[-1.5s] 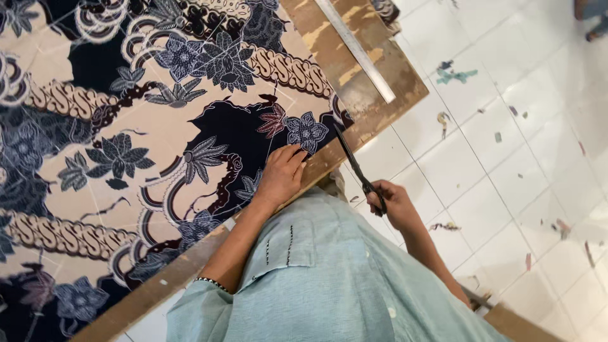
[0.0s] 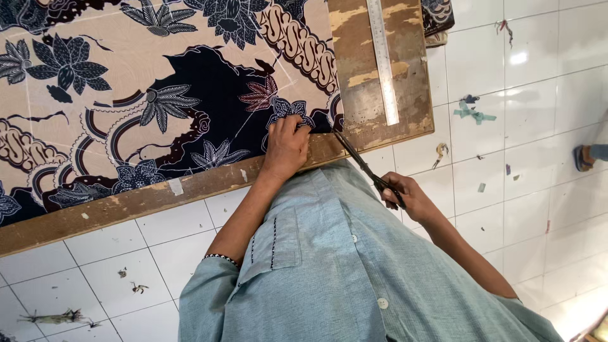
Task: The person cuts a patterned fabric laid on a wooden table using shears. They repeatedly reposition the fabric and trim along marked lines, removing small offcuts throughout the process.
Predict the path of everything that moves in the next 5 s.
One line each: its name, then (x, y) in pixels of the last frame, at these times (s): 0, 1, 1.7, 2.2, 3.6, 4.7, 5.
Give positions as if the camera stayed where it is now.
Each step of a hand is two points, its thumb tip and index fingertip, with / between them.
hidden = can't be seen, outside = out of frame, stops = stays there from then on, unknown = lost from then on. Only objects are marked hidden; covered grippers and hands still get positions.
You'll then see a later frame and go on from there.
black tailor's shears: (371, 173) (403, 25) outside outside outside outside outside
floral batik fabric: (166, 95) (166, 95) (166, 95) (166, 95) (166, 95) (166, 95) (198, 102)
left hand: (309, 138)/(310, 130) (325, 68)/(320, 49) (331, 40)/(314, 15) (332, 38)/(318, 14) (331, 39)/(322, 13) (331, 40)/(320, 12) (326, 18)/outside
right hand: (383, 190)/(383, 193) (421, 28)/(424, 36) outside outside outside outside outside

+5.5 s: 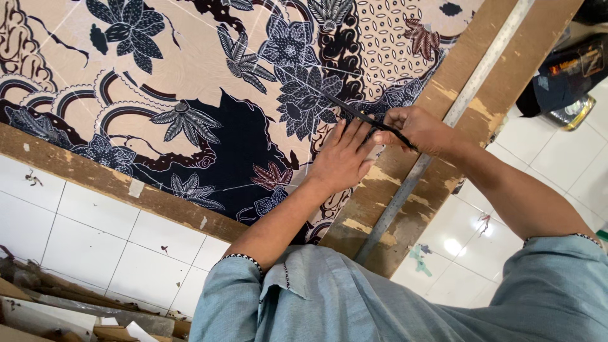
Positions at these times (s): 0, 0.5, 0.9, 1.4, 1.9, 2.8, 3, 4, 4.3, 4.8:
black tailor's shears: (367, 119) (335, 98) (295, 72) (247, 47) (222, 30) (191, 10) (186, 7) outside outside outside
floral batik fabric: (228, 100) (211, 89) (208, 79) (194, 63) (196, 49) (194, 40) (197, 40) (188, 32) (188, 32) (140, 0)
left hand: (370, 162)/(373, 132) (370, 160)/(373, 130) (368, 158)/(372, 129) (366, 163)/(373, 131) (366, 161)/(372, 132) (364, 162)/(369, 131) (364, 161)/(369, 130) (357, 164)/(361, 132) (246, 106)/(247, 75) (215, 81)/(219, 41)
right hand: (374, 137)/(384, 138) (340, 115)/(351, 116) (301, 92)/(318, 95) (250, 63)/(274, 70) (223, 42)/(252, 52) (192, 24)/(217, 34) (187, 20)/(214, 30) outside outside/(147, 1) outside

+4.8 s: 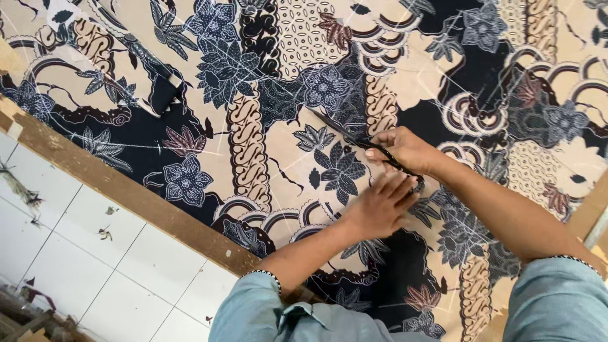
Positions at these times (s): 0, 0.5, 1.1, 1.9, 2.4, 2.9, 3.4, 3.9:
black tailor's shears: (359, 142) (318, 111) (285, 89) (232, 51) (229, 48) (204, 32) (171, 7) outside
floral batik fabric: (333, 143) (318, 123) (307, 111) (297, 106) (280, 93) (249, 70) (237, 60) (227, 46)
left hand: (408, 221)/(415, 191) (403, 217)/(412, 190) (403, 216)/(412, 190) (398, 216)/(409, 185) (320, 162)/(331, 148) (276, 127)/(285, 99) stops
right hand: (368, 154)/(373, 157) (324, 125)/(330, 130) (292, 100)/(298, 105) (240, 62)/(251, 70) (238, 60)/(249, 68) (209, 44)/(224, 54) (179, 20)/(192, 33) outside/(156, 5)

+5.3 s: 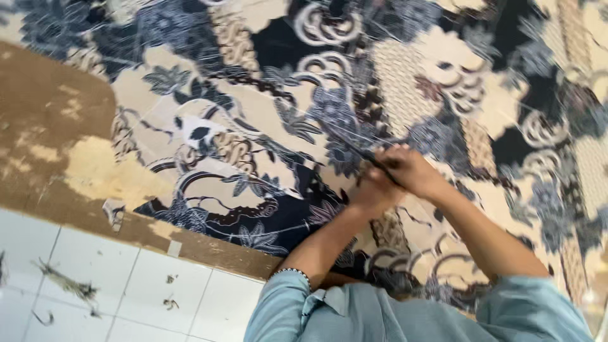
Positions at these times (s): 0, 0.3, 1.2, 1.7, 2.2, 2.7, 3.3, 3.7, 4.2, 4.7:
black tailor's shears: (361, 153) (443, 244) (489, 338) outside (465, 339) outside outside outside outside outside
floral batik fabric: (342, 143) (365, 160) (398, 202) stops
left hand: (403, 182)/(402, 161) (399, 183)/(407, 159) (427, 280)/(433, 258) (431, 284)/(437, 262) (411, 290)/(418, 272) (367, 284)/(375, 268) (373, 280)/(381, 269) (452, 316)/(456, 310) outside outside/(552, 341)
right hand: (375, 172)/(382, 170) (438, 268)/(438, 266) outside outside outside outside outside outside outside outside

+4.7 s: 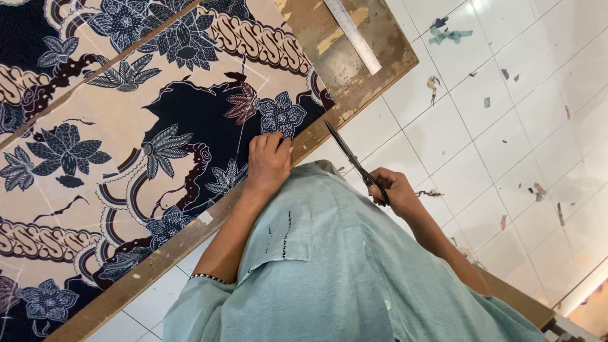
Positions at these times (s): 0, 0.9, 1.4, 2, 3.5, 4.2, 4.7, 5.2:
black tailor's shears: (359, 167) (368, 55) (364, 68) (380, 106) (353, 134) (346, 125) (328, 114) (323, 108)
floral batik fabric: (138, 143) (138, 143) (138, 143) (138, 143) (138, 143) (138, 143) (138, 143) (149, 179)
left hand: (292, 151)/(290, 141) (322, 89)/(317, 88) (322, 101)/(307, 96) (319, 122)/(306, 113) (313, 125)/(310, 116) (314, 128)/(311, 118) (313, 127)/(310, 117) (311, 134)/(307, 124)
right hand: (368, 188)/(369, 186) (395, 59)/(394, 56) (385, 67)/(382, 72) (398, 112)/(398, 112) (366, 153)/(372, 147) (354, 140)/(364, 140) (338, 127)/(344, 128) (337, 122)/(343, 122)

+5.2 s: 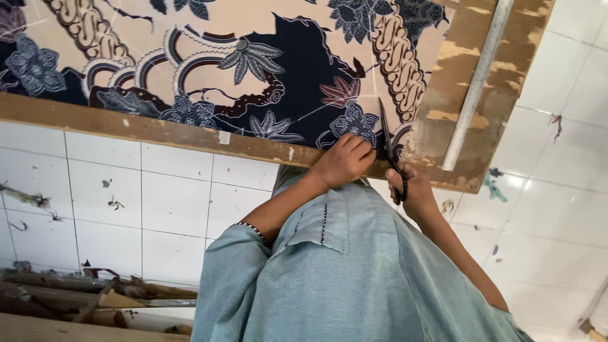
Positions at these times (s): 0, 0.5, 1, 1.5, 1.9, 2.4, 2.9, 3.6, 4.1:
black tailor's shears: (389, 152) (390, 149) (384, 131) (385, 128) (385, 116) (382, 102) (379, 79) (378, 74) (374, 75)
floral batik fabric: (228, 66) (248, 59) (248, 59) (238, 45) stops
left hand: (367, 162)/(372, 153) (366, 160)/(372, 155) (368, 160)/(374, 154) (364, 98)/(364, 63) (367, 97)/(362, 55) (366, 98)/(361, 56) (364, 99)/(359, 55) (356, 52)/(357, 19) (357, 34)/outside
right hand: (388, 172)/(391, 176) (389, 169)/(391, 172) (381, 156)/(387, 162) (384, 143)/(385, 150) (383, 133)/(384, 144) (379, 116)/(382, 128) (377, 101)/(378, 114) (374, 93)/(380, 106) (369, 90)/(374, 104)

